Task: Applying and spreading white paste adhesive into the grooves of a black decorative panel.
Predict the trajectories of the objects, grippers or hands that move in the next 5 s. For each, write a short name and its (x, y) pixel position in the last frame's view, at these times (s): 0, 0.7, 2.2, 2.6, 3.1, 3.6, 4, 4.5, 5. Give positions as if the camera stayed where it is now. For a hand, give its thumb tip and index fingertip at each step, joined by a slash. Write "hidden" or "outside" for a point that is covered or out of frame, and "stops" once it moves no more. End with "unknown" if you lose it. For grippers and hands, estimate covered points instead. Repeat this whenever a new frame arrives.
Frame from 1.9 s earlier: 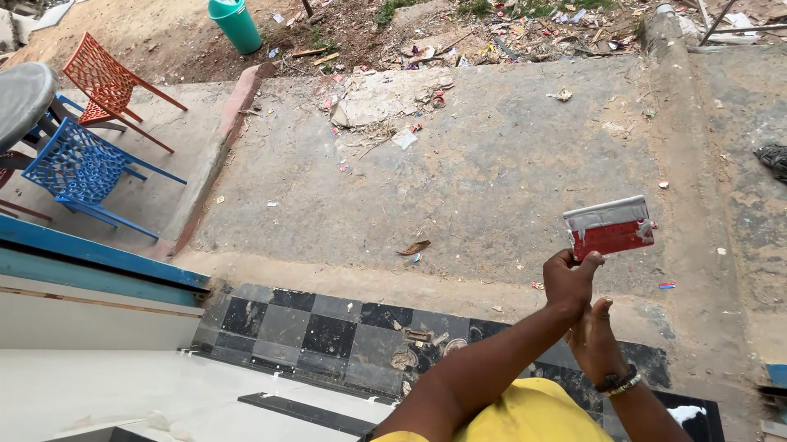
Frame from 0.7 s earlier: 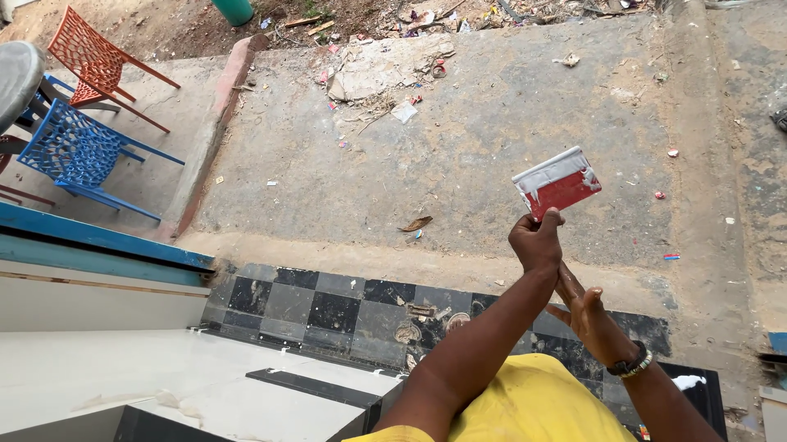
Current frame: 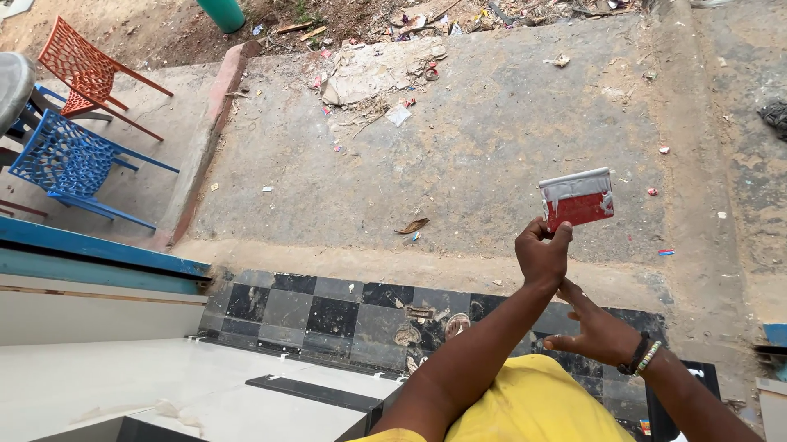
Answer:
red plastic spreader card: (577, 200) (562, 199) (531, 209) (568, 222) (553, 206) (552, 219) (557, 212) (566, 207) (555, 193)
left hand: (566, 224)/(563, 236) (557, 224)/(558, 233) (532, 231)/(536, 240) (558, 244)/(559, 252) (551, 230)/(551, 239) (548, 238)/(549, 246) (557, 231)/(558, 239) (558, 228)/(559, 236) (557, 217)/(558, 224)
right hand: (545, 342)/(554, 273) (581, 274)/(540, 268) (568, 309)/(544, 286) (576, 292)/(544, 284) (598, 307)/(573, 271) (601, 310)/(576, 275) (598, 300)/(579, 268) (598, 322)/(574, 281) (615, 302)/(591, 256)

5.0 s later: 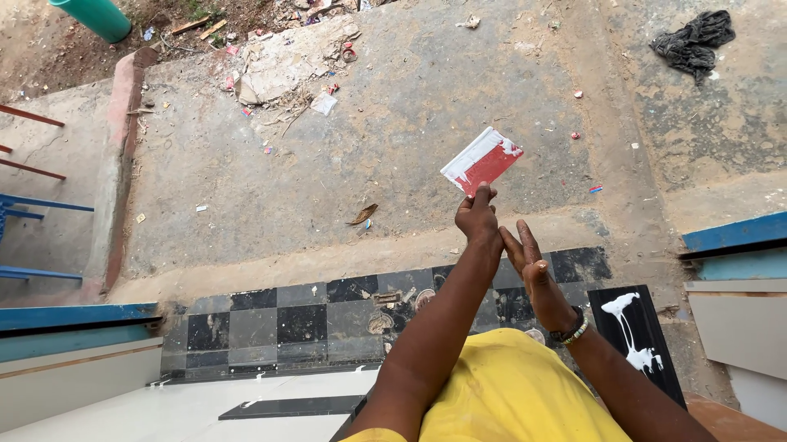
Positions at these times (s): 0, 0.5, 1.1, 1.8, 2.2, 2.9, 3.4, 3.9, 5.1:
red plastic spreader card: (482, 162) (498, 165) (522, 178) (506, 181) (530, 194) (591, 215) (606, 209) (592, 206) (641, 121)
left hand: (488, 185)/(491, 192) (497, 189)/(499, 197) (516, 201)/(519, 208) (506, 203)/(508, 210) (524, 216)/(527, 225) (569, 244)/(569, 246) (559, 243)/(570, 249) (542, 236)/(546, 252) (623, 350)/(632, 369)
right hand: (548, 263)/(523, 219) (550, 259)/(526, 214) (571, 250)/(543, 215) (585, 261)/(567, 207) (567, 243)/(554, 225) (589, 237)/(581, 243) (607, 231)/(596, 239) (598, 228)/(588, 234) (639, 142)/(622, 157)

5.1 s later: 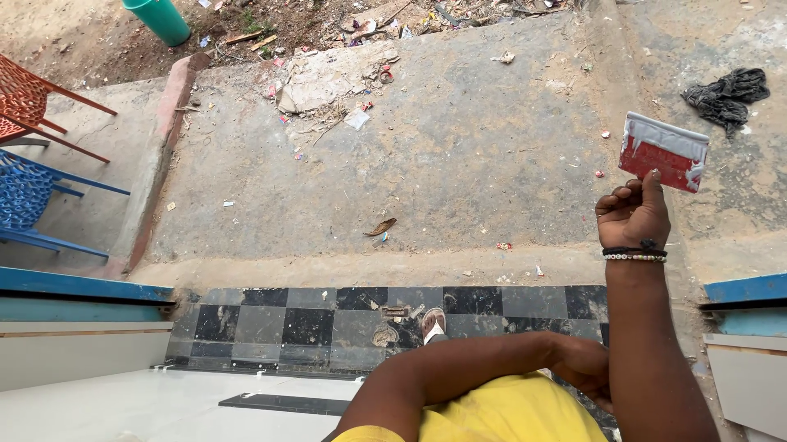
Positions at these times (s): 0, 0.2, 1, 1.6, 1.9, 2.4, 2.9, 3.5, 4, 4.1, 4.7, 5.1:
red plastic spreader card: (664, 152) (643, 153) (628, 159) (617, 152) (618, 152) (632, 160) (584, 201) (568, 232) (556, 241) (557, 241) (564, 260) (562, 263)
left hand: (632, 380)/(639, 401) (636, 378)/(636, 397) (643, 365)/(642, 402) (637, 354)/(642, 382) (637, 356)/(631, 388) (648, 354)/(646, 391) (625, 346)/(623, 357) (590, 320)/(588, 311) (587, 323)/(594, 305) (588, 319)/(595, 304) (560, 304)/(562, 303) (558, 301)/(562, 298)
right hand: (660, 171)/(644, 185) (644, 173)/(630, 186) (627, 180)/(617, 191) (617, 174)/(608, 186) (619, 171)/(611, 183) (632, 180)/(625, 190) (589, 218)/(585, 226) (578, 250)/(575, 255) (567, 264)/(562, 267) (568, 265)/(563, 268) (575, 281)/(572, 287) (573, 283)/(571, 288)

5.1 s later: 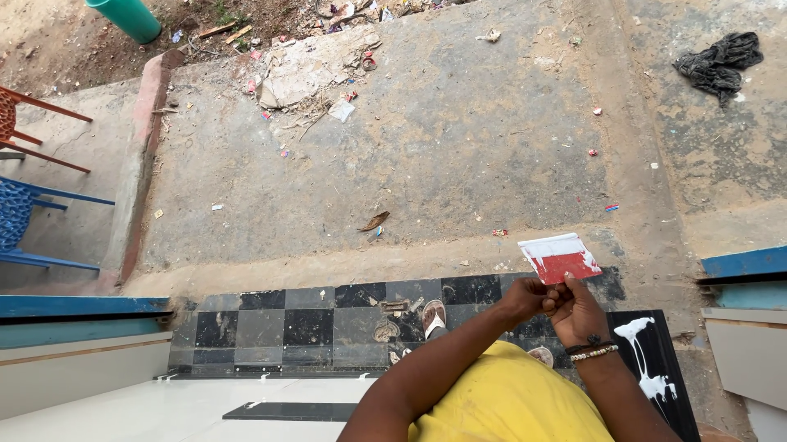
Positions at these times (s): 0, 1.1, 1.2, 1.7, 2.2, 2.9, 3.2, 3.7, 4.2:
left hand: (556, 297)/(560, 293) (551, 288)/(549, 280) (550, 288)/(549, 279) (553, 285)/(553, 285) (551, 285)/(550, 280) (550, 279)/(552, 284) (550, 282)/(551, 279) stops

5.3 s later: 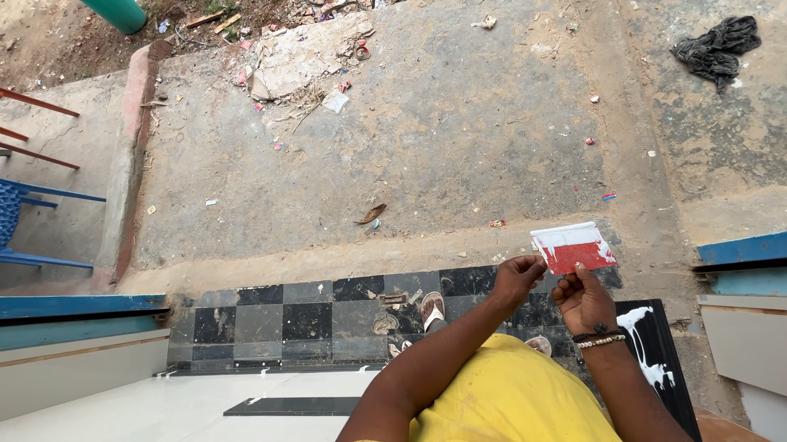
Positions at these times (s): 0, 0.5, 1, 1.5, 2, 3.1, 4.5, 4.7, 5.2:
red plastic spreader card: (574, 248) (574, 248) (574, 249) (592, 253) (579, 252) (669, 362) (629, 322) (618, 327) (660, 314)
left hand: (544, 264)/(545, 265) (542, 259)/(545, 265) (536, 255)/(535, 271) (530, 257)/(530, 271) (519, 285)/(523, 288) (637, 367)/(621, 371) (512, 235)/(503, 230) (523, 256)/(514, 258) (579, 286)/(582, 306)
right hand: (581, 268)/(578, 273) (581, 268)/(579, 274) (581, 269)/(579, 274) (591, 278)/(585, 281) (574, 276)/(566, 282) (654, 374)/(642, 369) (621, 339)/(635, 324) (616, 345)/(627, 328) (661, 333)/(667, 318)

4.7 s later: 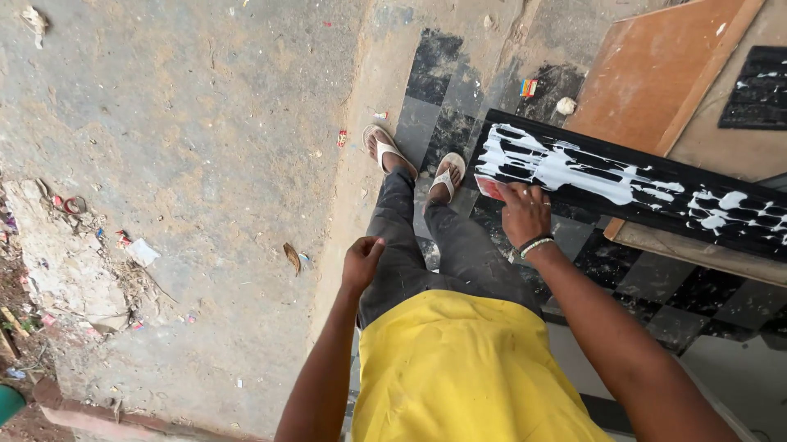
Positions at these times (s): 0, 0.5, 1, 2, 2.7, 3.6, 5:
red plastic spreader card: (494, 187) (501, 129) (482, 181) (479, 187) (514, 197) (573, 177) (626, 208)
left hand: (382, 238)/(380, 238) (436, 169)/(458, 170) (429, 172)/(466, 171) (423, 177)/(468, 172) (419, 175)/(467, 170) (449, 181)/(495, 174) (474, 189)/(517, 183)
right hand: (509, 202)/(499, 178) (520, 148)/(509, 127) (497, 188)/(489, 165) (492, 200)/(482, 174) (533, 210)/(523, 185) (577, 195)/(571, 170) (632, 224)/(630, 200)

